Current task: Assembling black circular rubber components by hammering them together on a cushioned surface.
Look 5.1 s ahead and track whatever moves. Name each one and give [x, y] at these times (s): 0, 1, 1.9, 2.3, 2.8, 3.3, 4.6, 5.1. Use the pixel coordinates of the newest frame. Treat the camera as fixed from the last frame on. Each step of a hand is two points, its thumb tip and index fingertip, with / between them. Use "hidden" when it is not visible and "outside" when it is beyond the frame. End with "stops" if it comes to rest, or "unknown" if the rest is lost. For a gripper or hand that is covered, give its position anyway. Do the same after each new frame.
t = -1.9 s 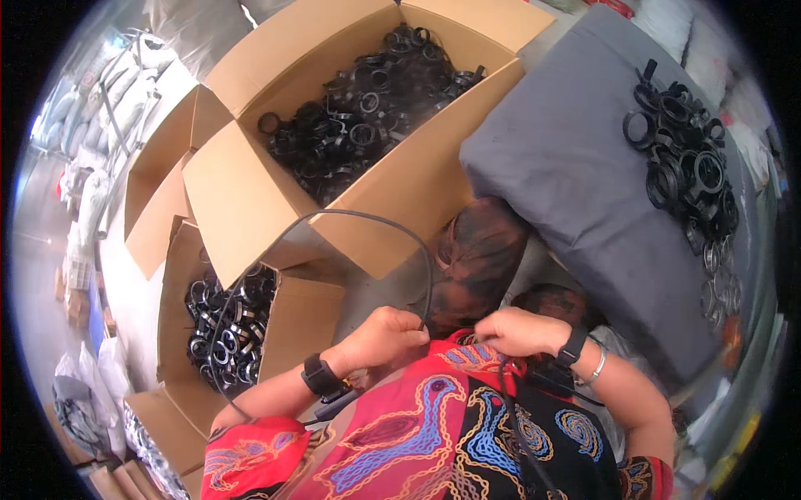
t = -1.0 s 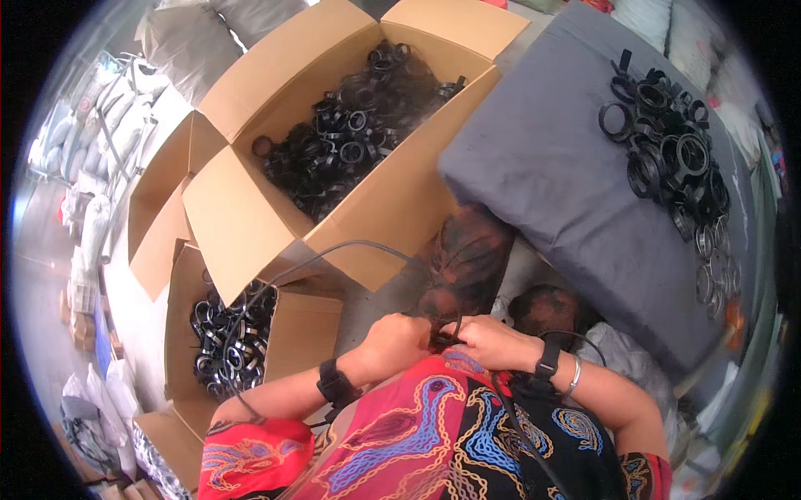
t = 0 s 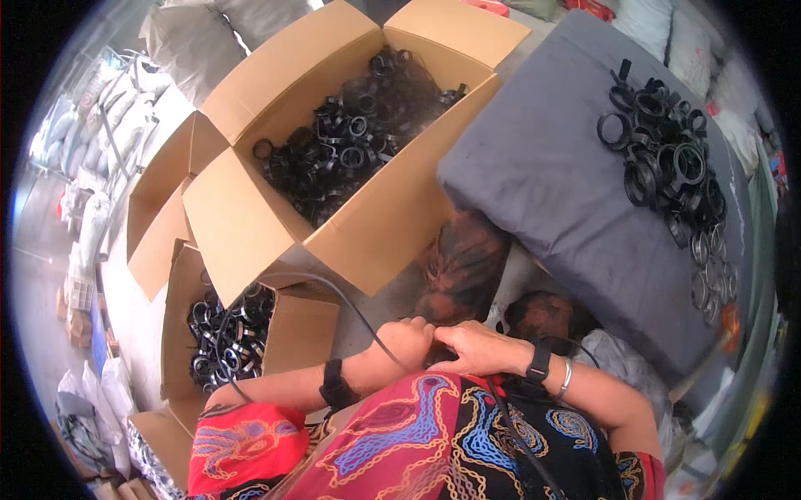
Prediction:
black cable: [313, 276] [318, 288] [279, 293] [265, 303] [265, 261] [186, 233] hidden [388, 166]
left hand: [426, 351]/[424, 338] [430, 358]/[441, 343] [405, 371]/[428, 354] [406, 349]/[434, 337] [350, 229]/[368, 214] unknown
right hand: [432, 373]/[438, 343] [436, 369]/[439, 351] [446, 377]/[447, 363] [441, 372]/[443, 359] [455, 351]/[455, 342] [453, 303]/[443, 294] [587, 274]/[579, 260] [416, 305]/[426, 279]

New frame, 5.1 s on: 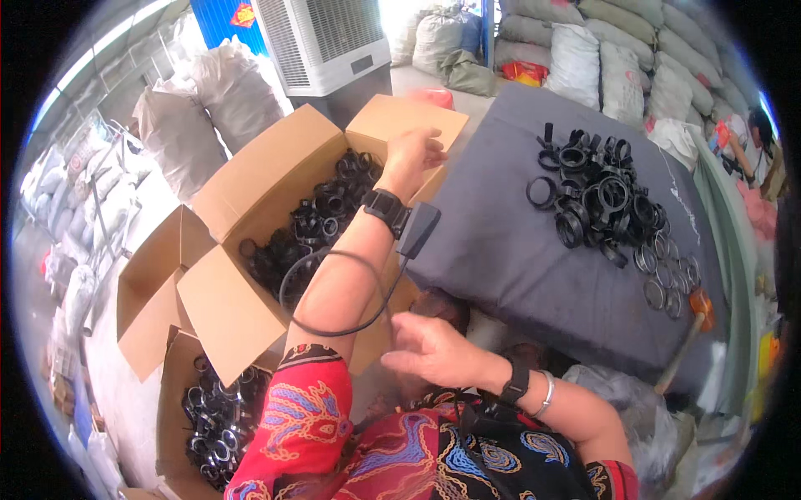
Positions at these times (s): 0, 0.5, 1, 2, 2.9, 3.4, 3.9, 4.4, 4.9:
black cable: [357, 259] [432, 274] [421, 292] [421, 296] [373, 297] [355, 324] [306, 250] [330, 254] [343, 242]
left hand: [429, 131]/[438, 136] [363, 209]/[362, 210] [327, 223]/[326, 224] [215, 149]/[232, 142] [421, 412]/[420, 418] [335, 288]/[345, 308] [390, 284]/[388, 298] [320, 310]/[311, 306] [239, 265]/[239, 272]
right hand: [389, 355]/[394, 338] [488, 294]/[483, 302] [489, 300]/[489, 307] [488, 278]/[481, 286] [426, 295]/[426, 296] [406, 283]/[407, 245] [375, 319]/[380, 323] [415, 284]/[409, 290] [438, 279]/[429, 287]

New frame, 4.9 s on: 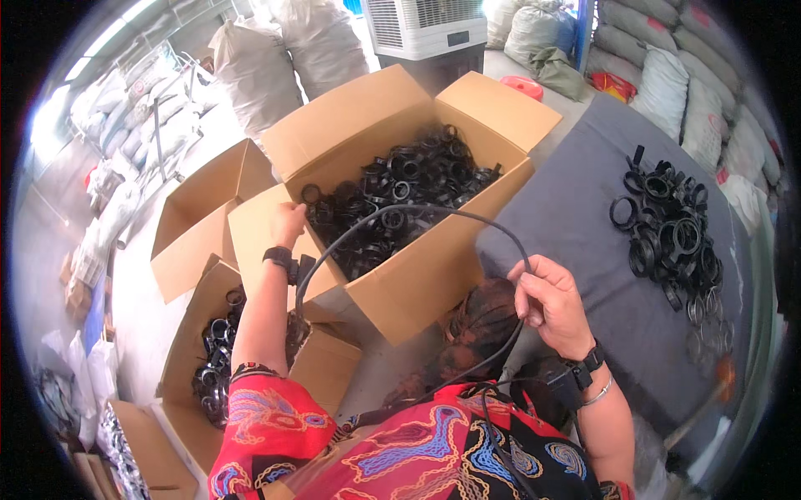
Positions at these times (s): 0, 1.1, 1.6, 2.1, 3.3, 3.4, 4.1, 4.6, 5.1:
black cable: [438, 209] [517, 297] [403, 230] [430, 289] [502, 309] [485, 316] [459, 353] [458, 327] [458, 327]
right hand: [526, 274]/[514, 279] [493, 281]/[477, 283] [472, 260]/[457, 252] [484, 299]/[489, 282] [525, 405]/[569, 379] [510, 404]/[551, 382] [480, 375]/[462, 338] [516, 346]/[508, 330] [530, 351]/[523, 338]

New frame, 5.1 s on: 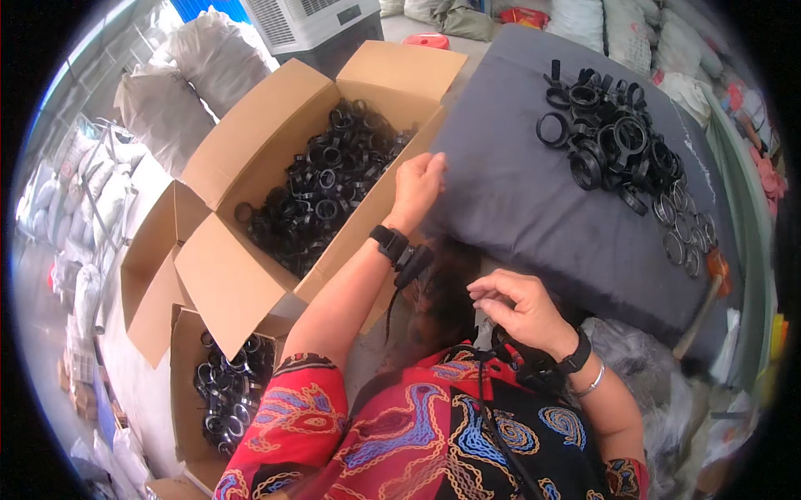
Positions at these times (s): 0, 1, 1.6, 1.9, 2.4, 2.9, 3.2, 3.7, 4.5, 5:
black cable: [389, 319] [397, 275] [387, 280] [392, 304] [429, 374] [430, 371] [428, 380] [436, 393] stops
left hand: [442, 155]/[446, 172] outside/[537, 6] [519, 3]/[506, 11] [505, 33]/[490, 49] [391, 322]/[391, 328] [415, 388]/[414, 384] [429, 385]/[425, 376] [431, 374]/[430, 365] [429, 384]/[438, 362] [434, 386]/[446, 364]
right hand: [488, 302]/[475, 291] [415, 343]/[385, 303] [369, 343]/[358, 298] [339, 338]/[328, 330] [428, 347]/[422, 358] [430, 340]/[421, 352] [445, 360]/[440, 364] [447, 380]/[438, 377] [468, 368]/[445, 366] [524, 255]/[510, 244]

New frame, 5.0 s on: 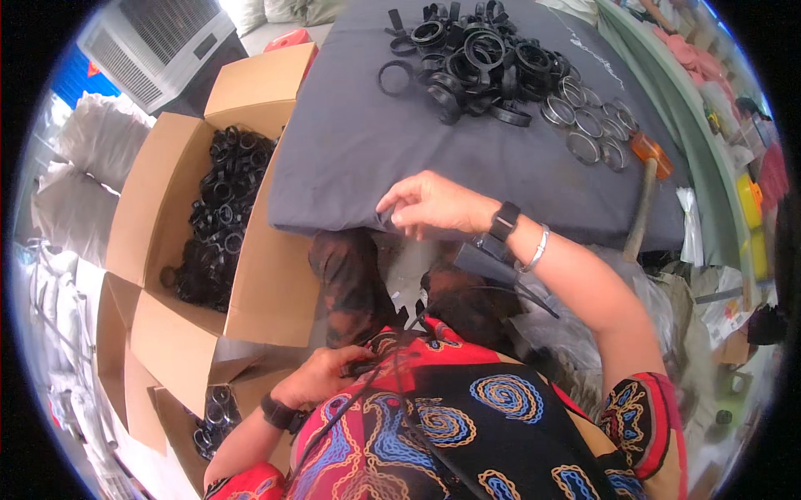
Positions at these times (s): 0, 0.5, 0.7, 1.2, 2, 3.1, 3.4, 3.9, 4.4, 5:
black cable: [363, 387] [361, 391] [359, 393] [349, 397] [348, 386] [348, 399] [351, 393] [351, 401] stops
left hand: [369, 381]/[372, 355] [367, 383]/[364, 364] [363, 372]/[357, 361] [370, 380]/[364, 363] [343, 374]/[360, 362] [354, 359]/[354, 356] [364, 363]/[363, 367] [359, 351]/[353, 342] [351, 321]/[344, 317] [339, 310]/[329, 313]
right hand: [395, 221]/[381, 214] [401, 201]/[390, 196] [402, 202]/[389, 197] [402, 204]/[390, 198] [427, 96]/[413, 97] [376, 355]/[373, 346] [378, 356]/[380, 351] [367, 342]/[365, 339] [358, 328]/[360, 335] [360, 318]/[366, 324]

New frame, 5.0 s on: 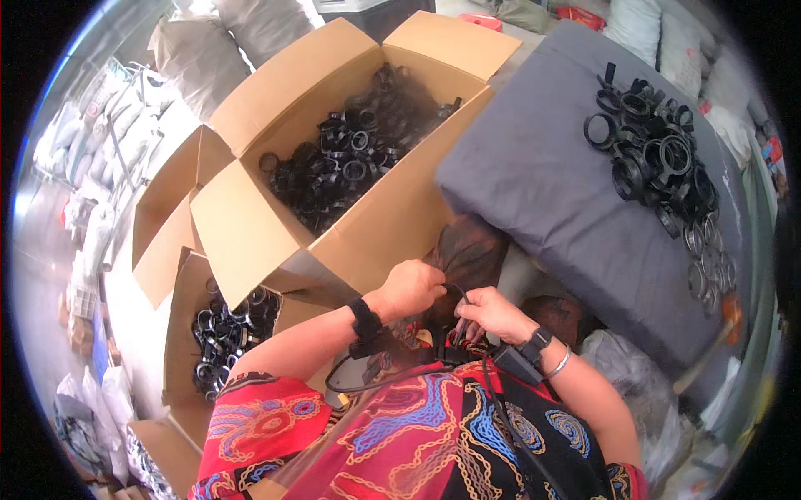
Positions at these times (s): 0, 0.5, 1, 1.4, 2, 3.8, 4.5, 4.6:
black cable: [400, 377] [400, 372] [392, 257] [395, 238] [366, 290] [454, 363] [588, 330] [595, 323]
left hand: [442, 292]/[431, 289] [467, 270]/[467, 262] [413, 10]/[419, 16] outside/[333, 2] outside [492, 347]/[513, 352] [578, 330]/[579, 329] [583, 323]/[581, 323]
right hand: [458, 310]/[458, 318] [467, 308]/[469, 320] [494, 302]/[502, 311] [538, 294]/[533, 286] [397, 346]/[409, 343] [552, 363]/[551, 351] [603, 326]/[598, 321] [605, 323]/[599, 318]

